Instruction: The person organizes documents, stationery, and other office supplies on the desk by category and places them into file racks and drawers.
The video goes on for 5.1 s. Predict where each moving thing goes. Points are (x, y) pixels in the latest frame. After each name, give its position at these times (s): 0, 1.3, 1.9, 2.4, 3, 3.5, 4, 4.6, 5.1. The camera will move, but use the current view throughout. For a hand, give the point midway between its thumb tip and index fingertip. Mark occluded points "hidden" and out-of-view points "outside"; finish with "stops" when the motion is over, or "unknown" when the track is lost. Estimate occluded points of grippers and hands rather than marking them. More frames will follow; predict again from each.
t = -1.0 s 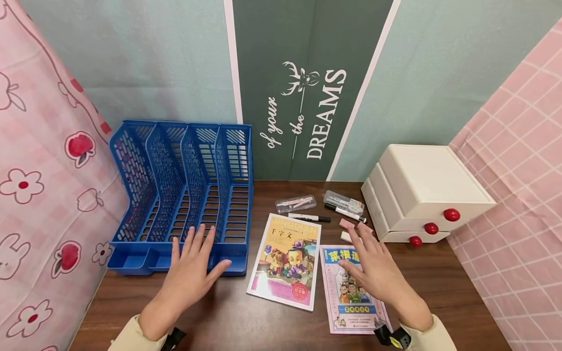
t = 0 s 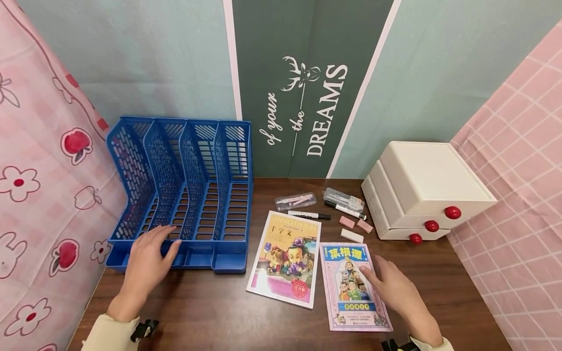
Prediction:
right hand: (376, 265) (369, 284) (370, 283) (372, 281) stops

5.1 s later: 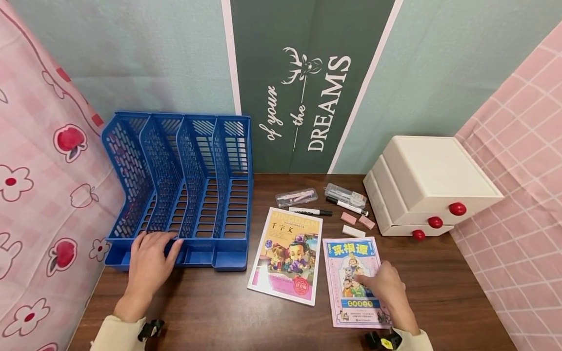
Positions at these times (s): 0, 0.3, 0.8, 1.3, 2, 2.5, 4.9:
pink paperback book: (356, 282) (356, 282) (356, 281) (359, 282) (365, 274) (361, 266) hidden
right hand: (376, 276) (376, 274) (380, 269) (389, 262) (400, 253) (391, 246) unknown

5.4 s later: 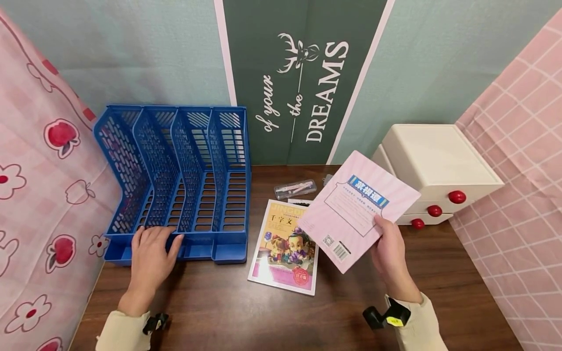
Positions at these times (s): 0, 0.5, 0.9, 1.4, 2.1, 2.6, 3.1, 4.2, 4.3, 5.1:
pink paperback book: (357, 210) (346, 185) (324, 166) (287, 156) (254, 165) (244, 174) (232, 166) (242, 159) (241, 158) (231, 170)
right hand: (381, 207) (366, 190) (341, 175) (304, 164) (262, 175) (254, 176) (244, 166) (255, 160) (253, 159) (241, 168)

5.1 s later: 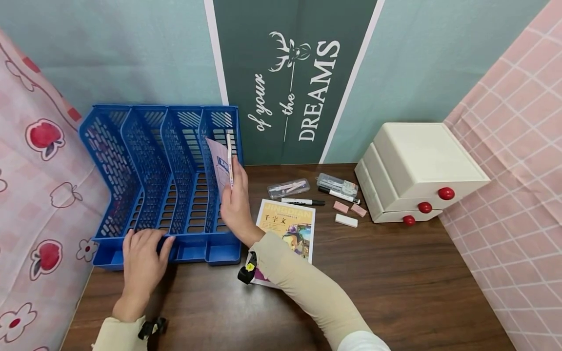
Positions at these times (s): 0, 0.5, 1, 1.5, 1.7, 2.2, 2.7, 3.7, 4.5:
pink paperback book: (223, 171) (227, 179) (224, 182) (227, 174) (227, 170) (228, 168) (228, 168) (232, 168) (231, 163)
right hand: (234, 168) (238, 167) (235, 176) (235, 175) (235, 173) (237, 174) (237, 173) (238, 172) (243, 162)

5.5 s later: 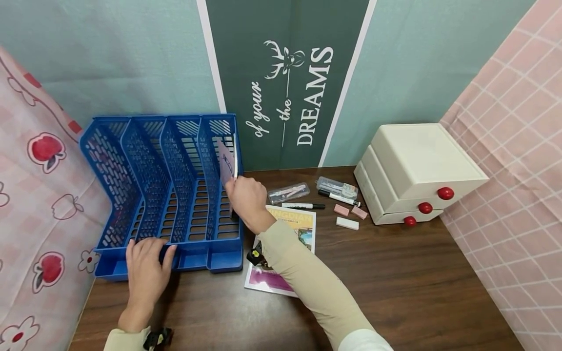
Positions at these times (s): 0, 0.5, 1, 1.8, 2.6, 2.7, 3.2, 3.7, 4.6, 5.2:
yellow paperback book: (281, 251) (281, 251) (281, 251) (281, 251) (281, 251) (281, 251) (281, 251) (281, 250) (293, 246) (295, 246)
right hand: (237, 189) (234, 192) (233, 205) (254, 210) (263, 231) (263, 233) (260, 243) (263, 242) (270, 240) (274, 239)

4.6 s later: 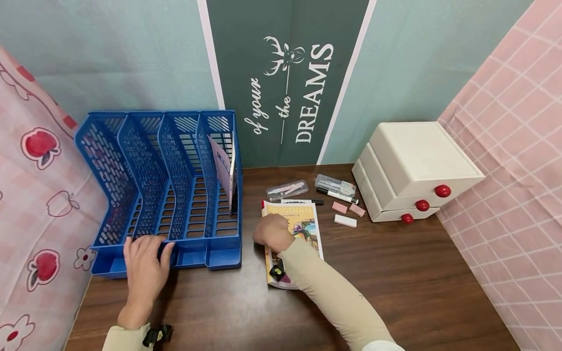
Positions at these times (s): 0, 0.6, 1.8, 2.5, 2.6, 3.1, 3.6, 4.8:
yellow paperback book: (292, 244) (294, 243) (319, 232) (324, 231) (324, 231) (330, 232) (330, 222) (325, 192)
right hand: (269, 238) (273, 236) (324, 217) (332, 218) (332, 218) (338, 212) (347, 207) (348, 199)

